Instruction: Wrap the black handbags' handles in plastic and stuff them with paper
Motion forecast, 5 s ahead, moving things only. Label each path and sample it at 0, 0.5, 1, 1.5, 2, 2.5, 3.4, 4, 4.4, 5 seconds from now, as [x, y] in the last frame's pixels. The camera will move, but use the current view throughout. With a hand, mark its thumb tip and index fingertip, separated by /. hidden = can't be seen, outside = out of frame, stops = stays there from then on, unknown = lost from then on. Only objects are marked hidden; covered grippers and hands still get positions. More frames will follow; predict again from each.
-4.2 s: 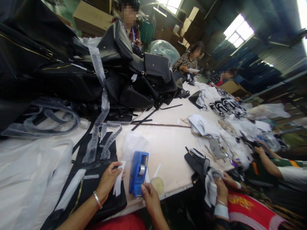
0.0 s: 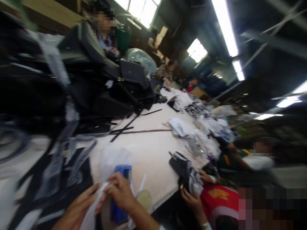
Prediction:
folded white paper wrap: [94, 206] [87, 216] [88, 227] [89, 222] [83, 216] [83, 215] [91, 206] [89, 211] stops
left hand: [113, 187]/[114, 180] [101, 198]/[101, 191] [108, 207]/[103, 199] [102, 207]/[108, 212] [89, 207]/[102, 199] [93, 212]/[102, 197] [107, 205]/[107, 195] [102, 207]/[104, 203] stops
right hand: [109, 191]/[111, 184] [114, 189]/[114, 184] [103, 200]/[104, 189] [106, 194]/[110, 181] [99, 214]/[102, 205] [100, 215]/[106, 195] [101, 213]/[105, 194] [130, 211]/[129, 210] [130, 215]/[129, 220] outside

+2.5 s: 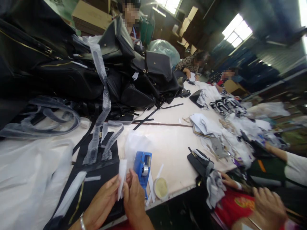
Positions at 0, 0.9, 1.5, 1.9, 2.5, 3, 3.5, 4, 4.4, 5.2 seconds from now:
folded white paper wrap: [122, 177] [126, 173] [125, 176] [124, 177] [124, 176] [125, 177] [122, 182] [124, 182] [126, 180] [123, 185]
left hand: [130, 177]/[134, 168] [138, 176]/[137, 169] [134, 176]/[135, 173] [133, 177]/[135, 174] [132, 177]/[135, 175] [134, 177]/[135, 176] [133, 178]/[134, 181] [134, 181]/[135, 183] [136, 180]/[137, 181] [133, 188]/[134, 186]
right hand: [132, 181]/[136, 168] [133, 181]/[135, 168] [154, 187]/[153, 186] [154, 190]/[153, 194] [153, 204]/[153, 209] [151, 201]/[154, 206] [150, 203]/[152, 205] [150, 203]/[152, 205] [149, 210]/[152, 215] [134, 185]/[130, 188]

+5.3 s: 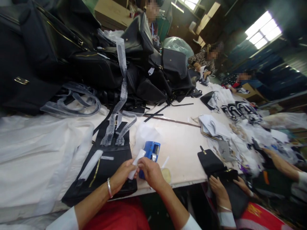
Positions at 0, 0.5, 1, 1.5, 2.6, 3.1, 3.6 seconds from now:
flat black handbag with plastic-wrapped straps: [105, 164] [105, 164] [105, 164] [105, 164] [107, 141] [106, 136] [105, 132]
left hand: [145, 166]/[146, 166] [146, 165]/[147, 166] [145, 156]/[146, 163] [143, 154]/[146, 162] unknown
right hand: [146, 165]/[143, 166] [148, 164]/[145, 159] [149, 161]/[145, 154] [147, 161]/[142, 154] [125, 106]/[126, 111] unknown

